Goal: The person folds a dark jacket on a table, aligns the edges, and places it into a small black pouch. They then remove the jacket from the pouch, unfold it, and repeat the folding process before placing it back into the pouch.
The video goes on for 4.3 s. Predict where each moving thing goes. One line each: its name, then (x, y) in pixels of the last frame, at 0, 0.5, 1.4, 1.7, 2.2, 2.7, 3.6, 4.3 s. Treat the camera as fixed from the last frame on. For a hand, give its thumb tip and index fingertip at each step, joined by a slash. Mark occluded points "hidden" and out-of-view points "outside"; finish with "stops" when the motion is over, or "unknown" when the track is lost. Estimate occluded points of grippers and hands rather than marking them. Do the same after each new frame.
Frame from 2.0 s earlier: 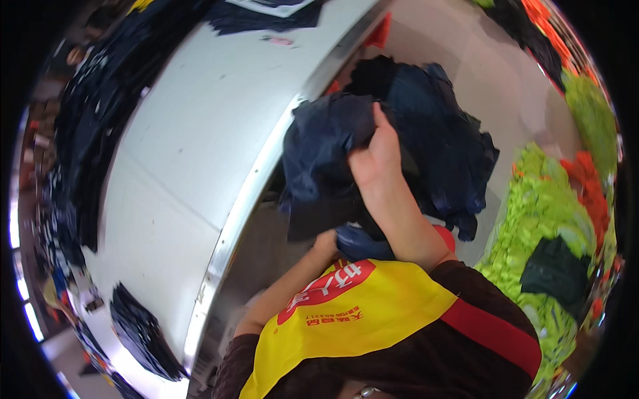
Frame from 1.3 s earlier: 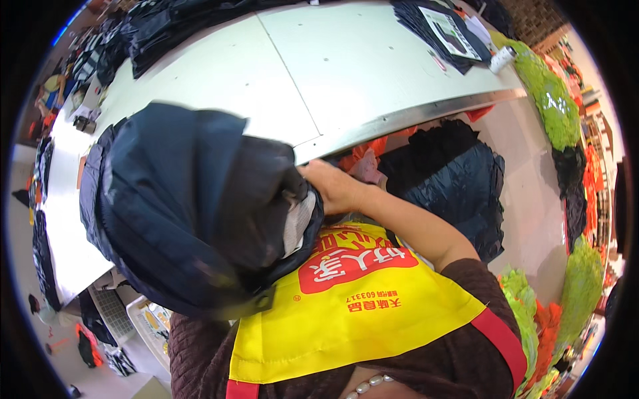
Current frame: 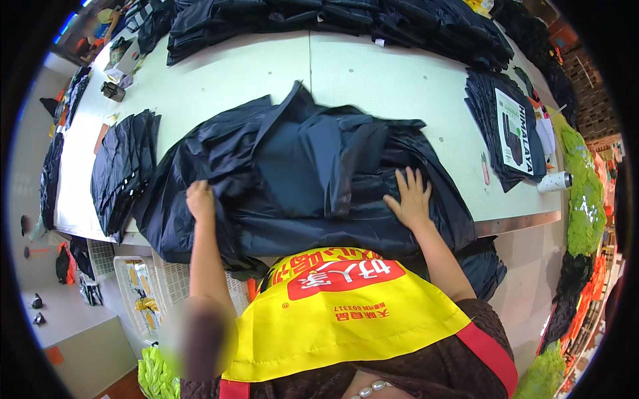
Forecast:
dark navy jacket: (305, 185) (301, 180) (301, 180) (308, 177) (327, 178) (329, 186) (323, 177) (322, 178)
small pink thread snips: (485, 170) (485, 170) (485, 170) (485, 170) (485, 170) (485, 170) (466, 139) (396, 124)
left hand: (209, 187)/(206, 183) (263, 201)/(243, 179) (305, 213)/(307, 224) (305, 202)/(311, 234) (258, 172)/(267, 167) (272, 141)/(276, 133) (327, 110)/(326, 113) (339, 105)/(337, 111)
right hand: (386, 199)/(400, 172) (375, 168)/(390, 163) (325, 205)/(316, 191) (318, 207)/(316, 199) (395, 222)/(387, 216) (457, 186)/(455, 177) (465, 151)/(456, 145) (390, 133)/(383, 139)

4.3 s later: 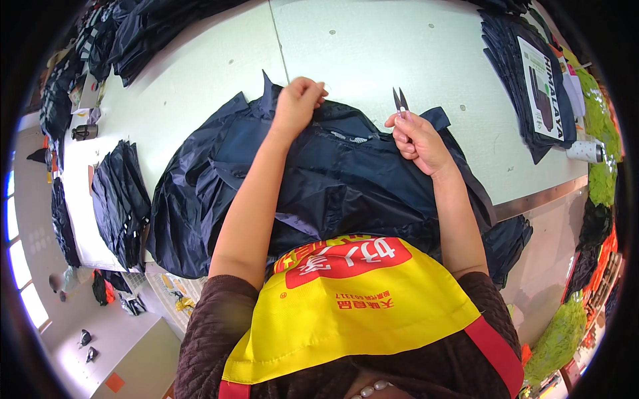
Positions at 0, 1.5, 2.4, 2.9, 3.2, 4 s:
dark navy jacket: (319, 182) (296, 186) (313, 169) (319, 166) (336, 153) (285, 168)
small pink thread snips: (401, 107) hidden hidden hidden hidden (428, 55)
left hand: (321, 85)/(320, 92) (168, 221)/(158, 213) (206, 165)/(186, 163) (299, 157)/(290, 133) (310, 176)/(299, 159) (200, 142)/(210, 148)
right hand: (395, 119)/(387, 126) (484, 197)/(488, 181) (490, 41)/(483, 23) (408, 149)/(406, 137) (414, 74)/(419, 74) (421, 60)/(421, 58)

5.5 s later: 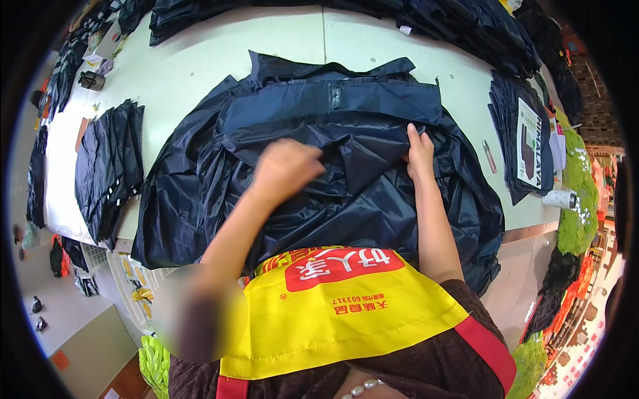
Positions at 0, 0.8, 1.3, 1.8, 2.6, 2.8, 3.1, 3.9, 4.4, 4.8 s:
left hand: (315, 169)/(315, 155) (337, 179)/(335, 177) (362, 171)/(361, 152) (362, 157)/(361, 138) (303, 153)/(322, 132) (309, 160)/(321, 131) (317, 205)/(327, 170) (334, 171)/(336, 157) (332, 145)/(329, 129) (330, 136)/(323, 133)
right hand: (412, 124)/(405, 129) (404, 119)/(402, 133) (413, 132)/(409, 134) (353, 140)/(353, 119) (336, 152)/(342, 127) (335, 159)/(341, 128) (328, 163)/(330, 135) (343, 153)/(338, 136) (341, 144)/(343, 141) (340, 153)/(337, 142)

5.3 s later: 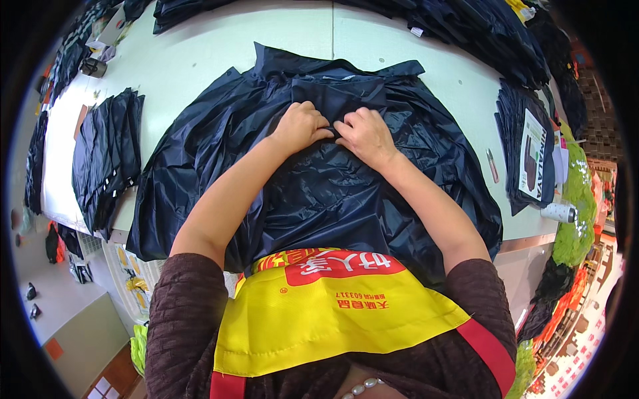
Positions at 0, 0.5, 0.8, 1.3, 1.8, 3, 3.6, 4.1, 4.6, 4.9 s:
dark navy jacket: (321, 165) (322, 157) (325, 156) (323, 151) (305, 149) (331, 144) (335, 140) (343, 140) (342, 141) (334, 140)
left hand: (330, 135)/(323, 129) (329, 118)/(324, 111) (342, 112)/(337, 102) (338, 97)/(337, 84) (335, 78)/(339, 71) (357, 63)/(370, 58) (390, 80)/(381, 68) (393, 70)/(392, 62) (397, 64)/(394, 62) (387, 58)/(382, 57)
right hand: (342, 138)/(343, 128) (345, 124)/(344, 111) (349, 110)/(348, 106) (351, 96)/(351, 92) (333, 59)/(327, 52) (381, 64)/(384, 65) (385, 54)/(388, 53) (404, 69)/(405, 67) stops

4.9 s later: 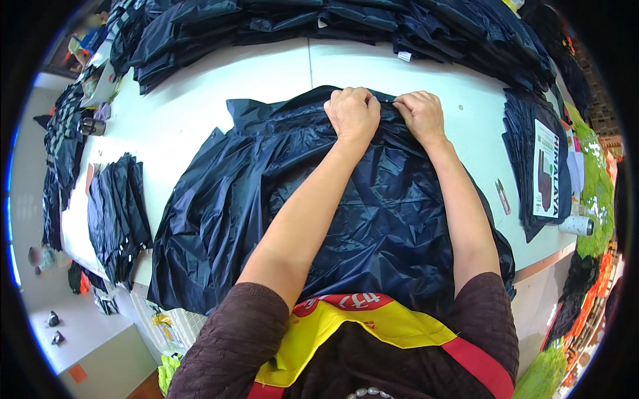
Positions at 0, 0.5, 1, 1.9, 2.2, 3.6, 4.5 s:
dark navy jacket: (327, 201) (326, 207) (333, 207) (368, 209) (368, 212) (340, 203) (285, 229)
small pink thread snips: (502, 197) (502, 197) (502, 197) (455, 134) (411, 105) (429, 98) (387, 148)
left hand: (373, 100)/(368, 100) (324, 93)/(319, 96) (284, 112)/(274, 103) (386, 93)/(379, 94) (386, 90)/(380, 94) (229, 149)/(211, 142) (239, 167)/(231, 163)
right hand: (396, 104)/(400, 103) (402, 90)/(405, 94) (456, 125)/(463, 111) (455, 141)/(452, 133) (411, 113)/(416, 115) (417, 107)/(421, 103) (395, 156)/(399, 157)

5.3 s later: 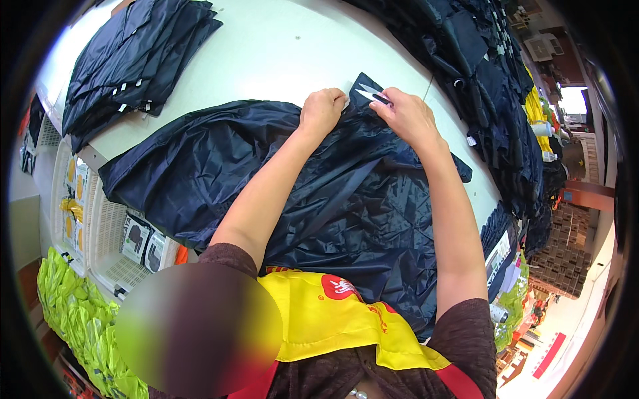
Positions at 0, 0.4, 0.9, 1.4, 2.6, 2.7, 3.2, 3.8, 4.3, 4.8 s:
dark navy jacket: (319, 190) (317, 192) (329, 199) (376, 234) (400, 178) (397, 182) (397, 186) (397, 210) (391, 222) (389, 214)
small pink thread snips: (373, 95) (350, 100) (474, 228) hidden (375, 248) (384, 243) (413, 190) (435, 237) (399, 233) hidden
left hand: (345, 99)/(342, 96) (337, 97)/(334, 97) (280, 158)/(261, 113) (269, 211)/(266, 183) (240, 176)/(225, 157) (230, 176)/(218, 157) (304, 199)/(316, 181) (356, 247)/(358, 229) (340, 256)/(356, 235) (355, 262)/(356, 253)
right hand: (374, 104)/(388, 105) (358, 104)/(366, 101) (467, 228)/(466, 234) (434, 279)/(444, 277) (375, 256)/(383, 246) (379, 253)/(387, 250) (384, 201)/(386, 195) (411, 234)/(411, 227) (392, 238)/(394, 226) (419, 244)/(410, 241)

